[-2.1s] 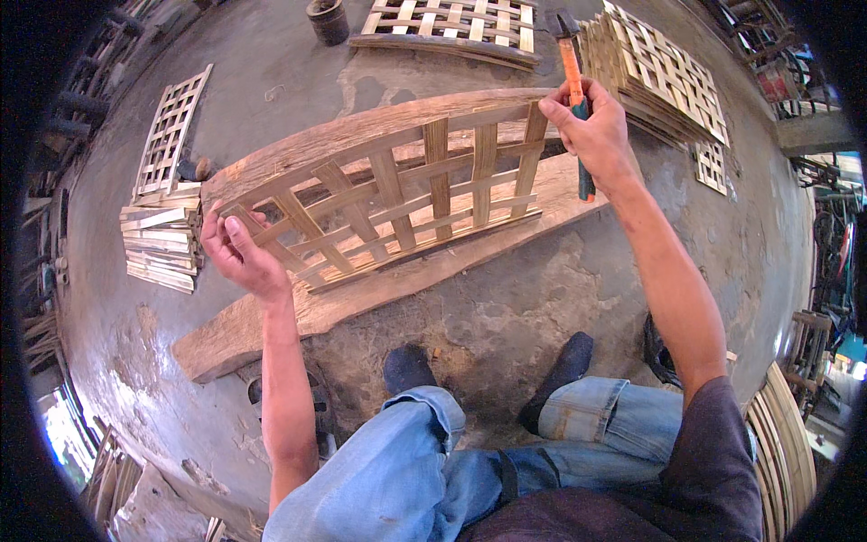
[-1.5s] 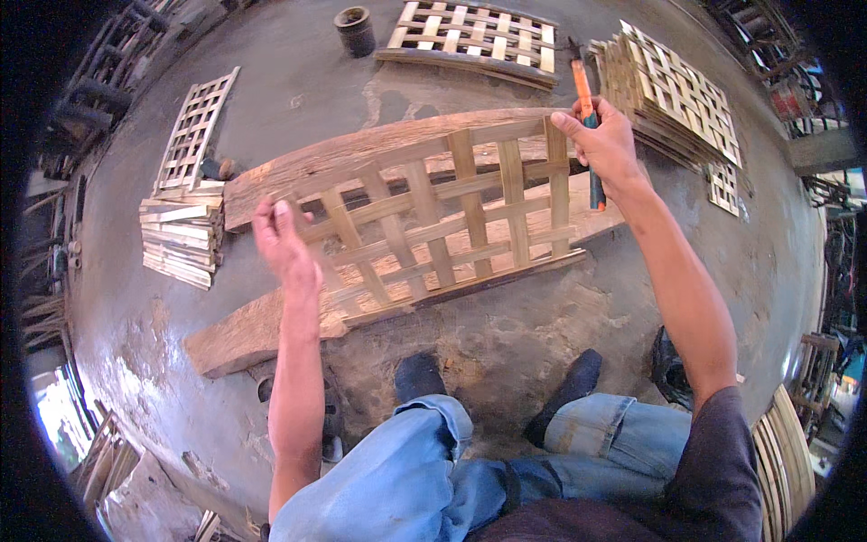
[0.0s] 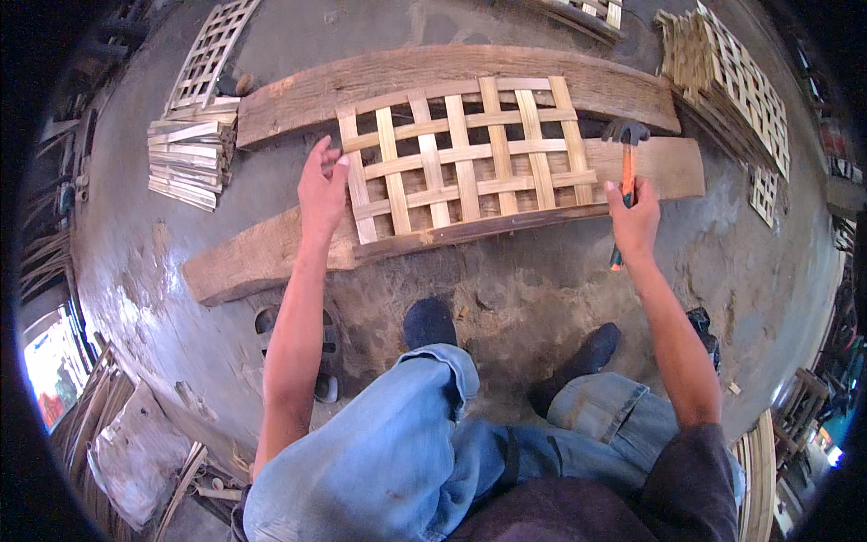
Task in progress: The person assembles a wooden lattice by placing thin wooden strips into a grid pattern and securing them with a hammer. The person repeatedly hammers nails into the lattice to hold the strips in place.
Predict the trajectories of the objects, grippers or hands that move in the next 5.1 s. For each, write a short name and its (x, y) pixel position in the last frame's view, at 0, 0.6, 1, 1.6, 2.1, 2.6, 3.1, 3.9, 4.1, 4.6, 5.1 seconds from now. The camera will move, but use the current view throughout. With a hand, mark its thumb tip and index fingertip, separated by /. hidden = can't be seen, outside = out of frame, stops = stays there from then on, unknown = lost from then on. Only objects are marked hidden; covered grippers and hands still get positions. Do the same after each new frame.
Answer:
woven bamboo lattice panel: (465, 160) (465, 160) (465, 161) (449, 76) (438, 72) (473, 135) (470, 143) (471, 142) (469, 145) (476, 141) (476, 141)
claw hammer with orange and teal handle: (627, 183) (654, 185) stops
left hand: (343, 156)/(325, 136) (345, 152)/(329, 128) (348, 152)/(338, 127) (282, 87)/(296, 80) (269, 87)/(291, 84) (345, 147)/(333, 120) (349, 149)/(341, 125) (352, 155)/(342, 131) (351, 151)/(342, 129) (346, 158)/(344, 136) (326, 142)/(321, 127)
right hand: (609, 182)/(622, 184) (653, 183)/(658, 180) (624, 208)/(632, 179) (677, 120)/(671, 81) (672, 114)/(668, 74) (611, 202)/(610, 183) (601, 204)/(600, 184) (597, 201)/(600, 182) (598, 200)/(601, 182) (728, 138)/(731, 134) (678, 195)/(679, 186)

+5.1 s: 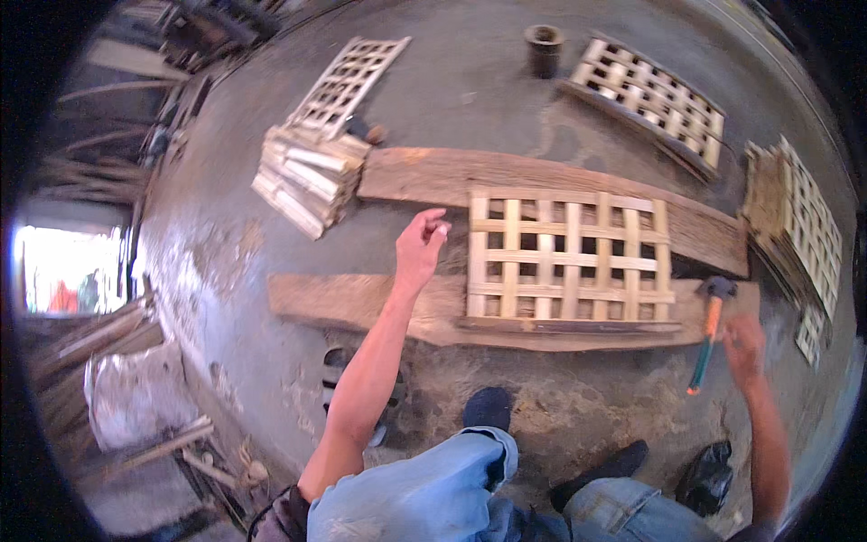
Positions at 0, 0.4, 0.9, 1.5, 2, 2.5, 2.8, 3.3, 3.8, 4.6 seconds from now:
thin bamboo strip with one dark side: hidden hidden hidden (331, 211) (484, 220) (490, 293) (478, 290) (442, 255) (531, 372) (536, 380)
thin pale bamboo strip: hidden hidden hidden hidden hidden hidden (278, 223) (300, 255) (309, 196) (317, 184)
left hand: (448, 227)/(446, 210) (327, 206)/(323, 206) (348, 194)/(325, 196) (384, 251)/(373, 246) (392, 263)/(392, 260) (327, 234)/(318, 241) (313, 243)/(315, 243) (344, 293)/(335, 285) (339, 293)/(351, 286) (352, 292)/(362, 286)
right hand: (735, 335)/(738, 327) (724, 413)/(725, 407) (717, 420)/(718, 414) (673, 416)/(674, 409) (535, 334)/(535, 319) (564, 380)/(565, 358) (549, 368)/(550, 347) (501, 318)/(498, 310) (622, 379)/(620, 380) (660, 332)/(668, 312)

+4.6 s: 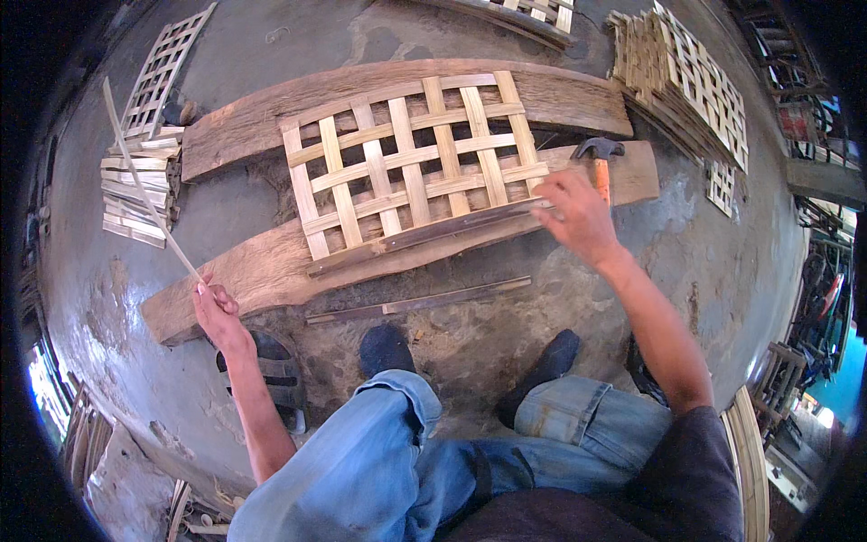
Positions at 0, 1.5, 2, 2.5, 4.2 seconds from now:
woven bamboo lattice panel: (413, 163) (326, 117) (371, 154) (400, 156) (398, 153)
thin pale bamboo strip: (141, 187) hidden (216, 222) (216, 222) (202, 218)
left hand: (200, 284)/(209, 273) (232, 183)/(240, 143) (311, 77)/(342, 53) (366, 89)/(396, 77) (199, 247)/(203, 235)
right hand: (538, 211)/(541, 188) (518, 146)/(542, 111) (529, 219)/(526, 218) (497, 314)/(498, 299) (506, 117)/(509, 107)

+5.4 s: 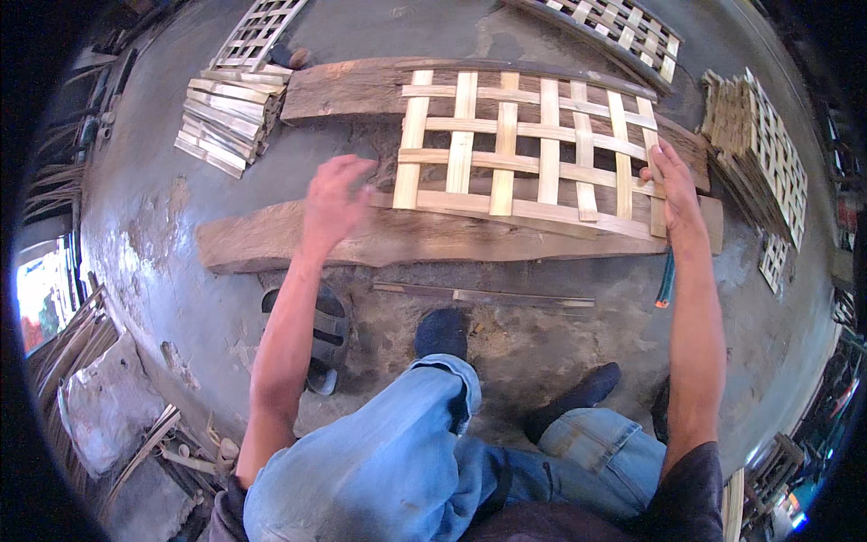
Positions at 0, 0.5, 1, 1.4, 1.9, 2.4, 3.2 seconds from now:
woven bamboo lattice panel: (531, 146) (501, 145) (503, 150) (510, 148) stops
thin pale bamboo strip: (499, 218) (477, 216) (490, 222) (500, 218) stops
left hand: (371, 194)/(371, 168) (354, 211)/(351, 188) (361, 214)/(360, 193) (355, 213)/(353, 192) (371, 214)/(365, 195) (383, 224)/(378, 204) (384, 240)/(377, 215)
right hand: (650, 147)/(642, 135) (612, 141)/(605, 131) (619, 163)/(624, 151) (611, 242)/(618, 224) (616, 229)/(622, 210) stops

